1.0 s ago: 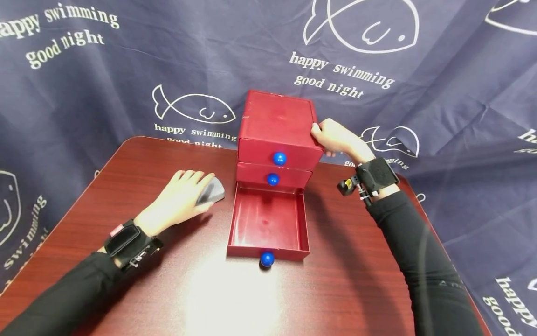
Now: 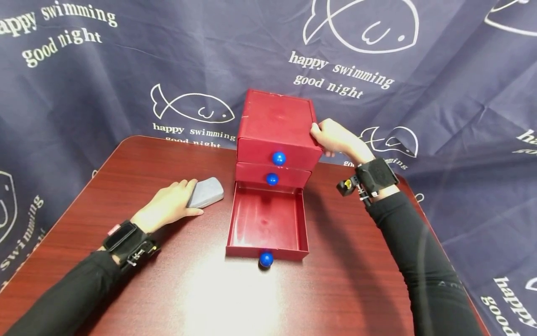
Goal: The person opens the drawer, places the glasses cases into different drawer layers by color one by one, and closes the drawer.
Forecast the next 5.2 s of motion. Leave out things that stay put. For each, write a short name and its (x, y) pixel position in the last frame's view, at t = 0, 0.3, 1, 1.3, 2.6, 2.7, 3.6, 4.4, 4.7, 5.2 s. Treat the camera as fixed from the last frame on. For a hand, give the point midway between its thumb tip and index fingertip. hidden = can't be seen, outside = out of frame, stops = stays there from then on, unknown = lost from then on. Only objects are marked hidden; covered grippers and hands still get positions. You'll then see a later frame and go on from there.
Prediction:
gray glasses case: (192, 199) (192, 199) (191, 201) (191, 201) (191, 204) (191, 204) (209, 182) (243, 174) (262, 183) (275, 202)
left hand: (194, 198) (193, 199) (192, 199) (193, 200) (192, 201) (192, 200) (210, 178) (246, 171) (266, 180) (282, 207)

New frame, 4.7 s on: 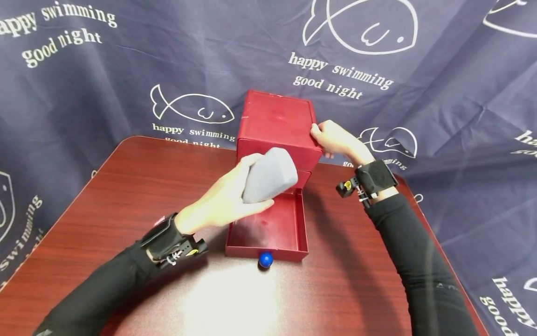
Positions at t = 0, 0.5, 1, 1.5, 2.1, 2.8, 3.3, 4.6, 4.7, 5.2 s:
gray glasses case: (262, 183) (275, 203) (275, 210) (274, 210) (273, 214) (269, 217) stops
left hand: (266, 181) (282, 207) (282, 215) (277, 217) (275, 220) (272, 222) (268, 223) (268, 224) (269, 224) (289, 222)

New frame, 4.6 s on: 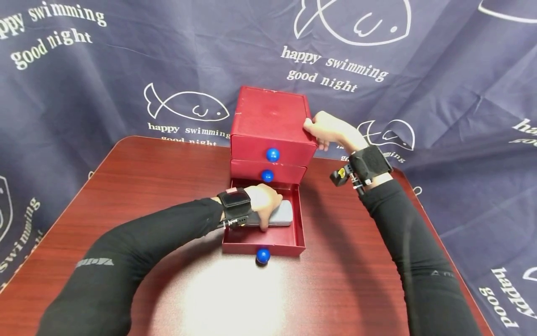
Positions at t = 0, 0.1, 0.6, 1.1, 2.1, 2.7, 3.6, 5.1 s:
red drawer with blue knob: (264, 221) (264, 221) (264, 221) (264, 221) (263, 221) (264, 217) (263, 201) (264, 187)
left hand: (265, 220) (266, 220) (285, 218) (288, 255) (262, 269) (264, 260) (260, 233) (263, 199)

